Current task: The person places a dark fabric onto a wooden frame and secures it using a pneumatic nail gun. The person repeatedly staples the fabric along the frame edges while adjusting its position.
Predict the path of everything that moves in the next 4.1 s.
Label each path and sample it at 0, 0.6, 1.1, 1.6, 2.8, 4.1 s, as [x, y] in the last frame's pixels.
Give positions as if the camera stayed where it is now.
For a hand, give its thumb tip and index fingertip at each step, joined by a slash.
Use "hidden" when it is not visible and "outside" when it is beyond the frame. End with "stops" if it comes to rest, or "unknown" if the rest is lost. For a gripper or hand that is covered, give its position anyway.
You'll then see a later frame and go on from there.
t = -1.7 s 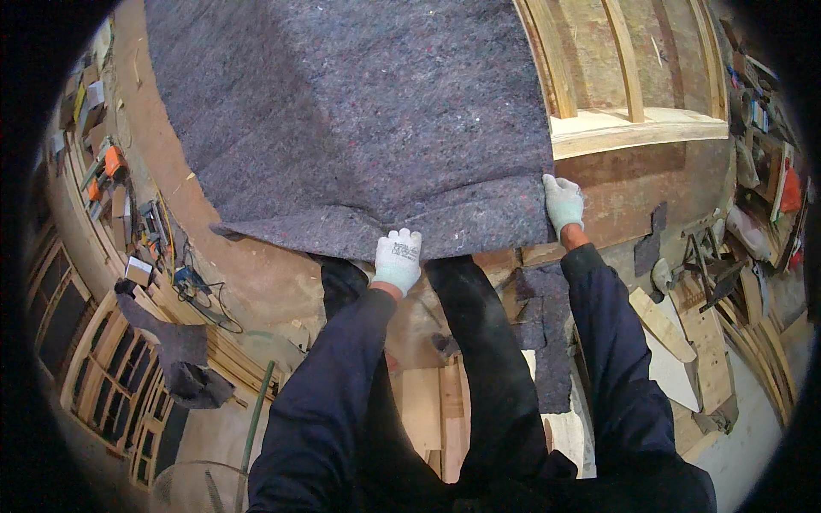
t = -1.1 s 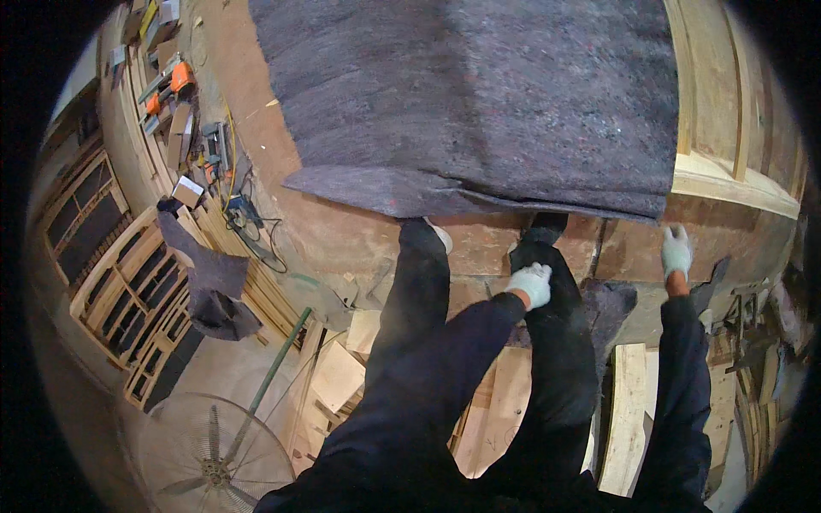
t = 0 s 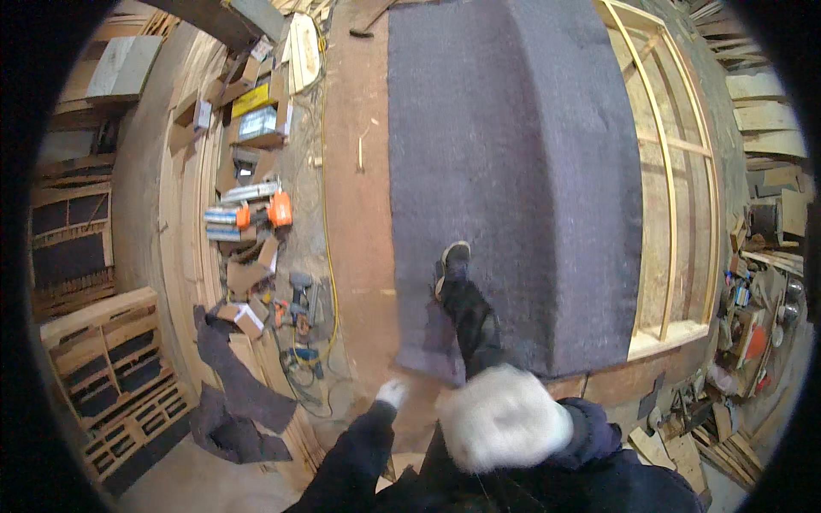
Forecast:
left hand: [403, 386]/[405, 384] [337, 259]/[347, 265] [315, 79]/[318, 82] outside outside outside
right hand: [467, 447]/[465, 450] [459, 124]/[465, 143] [453, 6]/[455, 16] outside outside outside

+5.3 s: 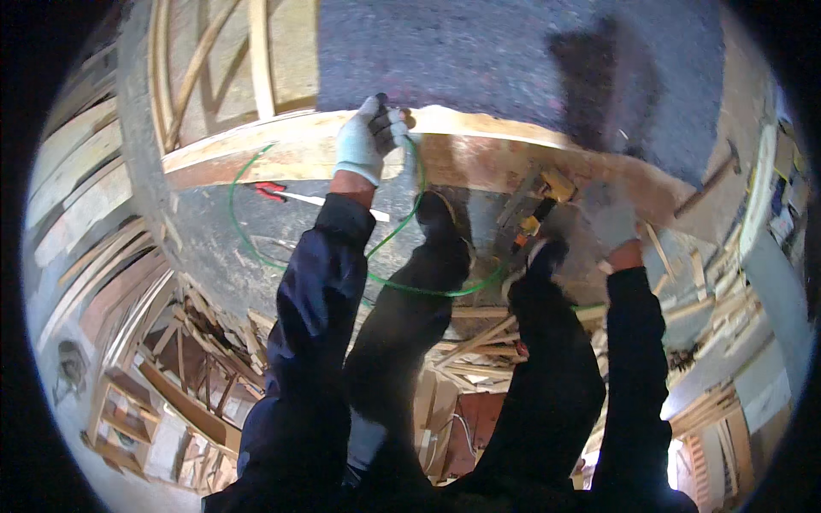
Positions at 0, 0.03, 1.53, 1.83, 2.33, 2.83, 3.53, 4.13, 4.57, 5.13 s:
dark grey felt fabric sheet: [526, 64] [522, 62] outside outside outside outside [522, 35] [525, 54] stops
green air hose: [417, 205] [275, 144] stops
left hand: [370, 99]/[388, 103] [366, 98]/[384, 103] [332, 105]/[334, 110] [343, 107]/[344, 112] [352, 111]/[354, 118] [354, 111]/[357, 118] [348, 112]/[343, 120] [345, 112]/[339, 125] stops
right hand: [598, 184]/[583, 180] [603, 178]/[589, 175] [647, 132]/[640, 134] [660, 135]/[649, 150] [671, 138]/[657, 150] [671, 140]/[659, 154] [656, 142]/[642, 150] [629, 146]/[642, 134] [637, 142]/[637, 138] [621, 138]/[634, 134]

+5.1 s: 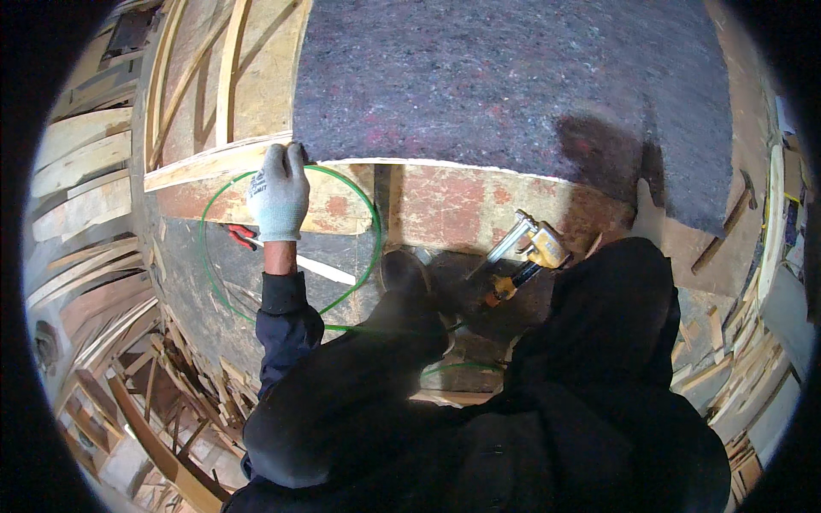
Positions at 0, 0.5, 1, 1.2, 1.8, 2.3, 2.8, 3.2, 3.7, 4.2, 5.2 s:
dark grey felt fabric sheet: [513, 80] [529, 71] [515, 69] stops
yellow pneumatic nail gun: [523, 256] [523, 256] [523, 256] [523, 256] [532, 252] [627, 277] [631, 242] [603, 228] [534, 194] [427, 161] [369, 133]
left hand: [294, 148]/[289, 160] [514, 186]/[531, 127] [498, 183]/[525, 147] [497, 177]/[526, 143] [507, 187]/[529, 142] [492, 176]/[529, 142] [492, 177]/[530, 141] [451, 181]/[459, 132] [355, 176]/[324, 139] [343, 177]/[313, 143] [372, 206]/[362, 187]
right hand: [629, 184]/[642, 179] [626, 188]/[636, 181] [701, 221]/[690, 220] [601, 270]/[591, 269] [522, 259]/[523, 254] [609, 297]/[608, 280] [615, 249]/[611, 240] [587, 242]/[584, 237] [507, 221]/[508, 220] [402, 197]/[405, 193] [337, 158]/[344, 159]

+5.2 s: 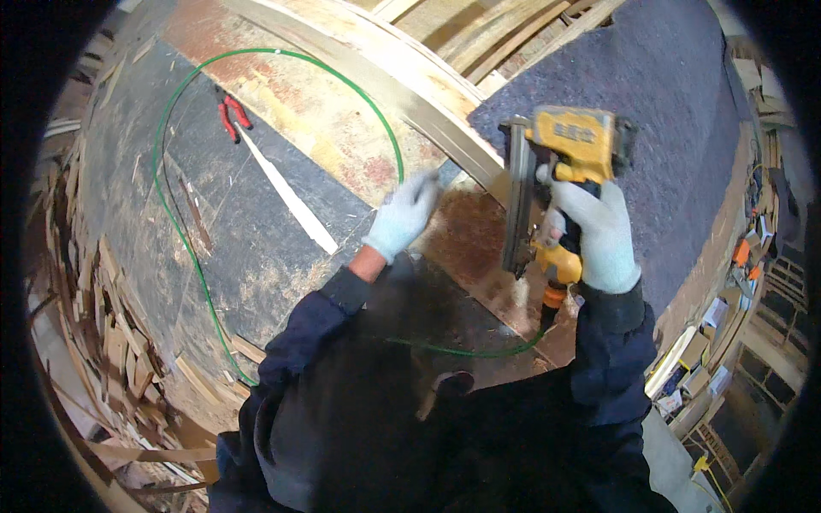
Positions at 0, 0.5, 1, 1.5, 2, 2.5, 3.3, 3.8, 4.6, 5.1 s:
yellow pneumatic nail gun: [564, 180] [708, 288] hidden [793, 369] hidden hidden hidden hidden hidden hidden
green air hose: [173, 105] [376, 355] outside hidden [728, 471] hidden hidden hidden hidden hidden
left hand: [434, 201]/[432, 175] [333, 342]/[333, 348] [273, 506]/[237, 485] unknown
right hand: [559, 184]/[545, 183] [725, 276]/[712, 264] [777, 413]/[769, 426] [790, 368]/[790, 370] unknown

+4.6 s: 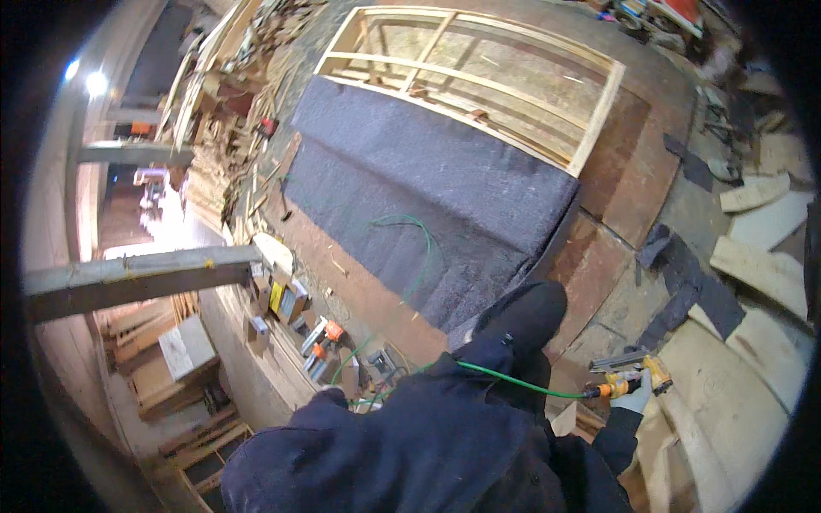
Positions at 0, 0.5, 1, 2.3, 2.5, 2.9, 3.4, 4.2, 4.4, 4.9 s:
dark grey felt fabric sheet: [423, 199] [423, 199] [423, 199] [497, 199] [507, 194] [512, 192] [506, 191] [498, 200] [492, 197] [500, 192]
yellow pneumatic nail gun: [631, 374] [645, 262] [613, 203] [606, 218] stops
green air hose: [481, 369] [524, 344] [532, 300] stops
left hand: [348, 380]/[347, 381] [486, 321]/[478, 318] [557, 210]/[549, 198] [559, 207]/[548, 198] [558, 207]/[547, 199] [558, 210]/[548, 201] [563, 208]/[553, 199] [527, 266]/[515, 258] [525, 270]/[518, 265] [524, 271]/[522, 267]
right hand: [647, 368]/[641, 371] [651, 253]/[647, 254] [611, 197]/[611, 199] [571, 184]/[577, 185] [575, 185]/[580, 188] [578, 187]/[582, 190] stops

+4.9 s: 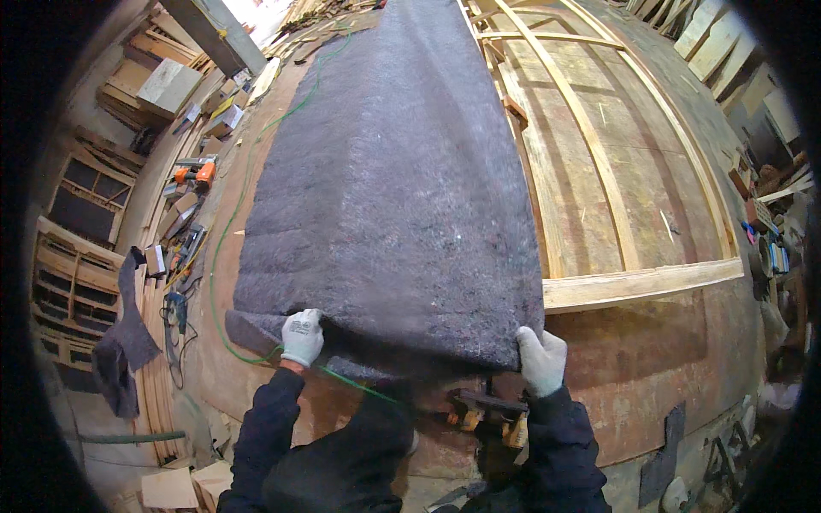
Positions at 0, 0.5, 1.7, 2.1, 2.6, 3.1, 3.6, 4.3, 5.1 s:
dark grey felt fabric sheet: [398, 192] [403, 189] [408, 196] [428, 174] [438, 189] [437, 206] [429, 233] [427, 246] [411, 290]
left hand: [318, 325]/[319, 316] [315, 325]/[314, 318] [323, 329]/[322, 320] [514, 266]/[529, 253] [543, 285]/[544, 278] [538, 283]/[543, 276] [528, 331]/[547, 313] [505, 330]/[524, 302] [500, 328]/[524, 307]
right hand: [524, 329]/[515, 336] [539, 336]/[529, 344] [538, 340]/[529, 347] [530, 338]/[521, 346] [515, 341]/[507, 351] [504, 345]/[495, 354] [503, 346]/[493, 352] [508, 344]/[495, 352] [504, 426]/[502, 427]

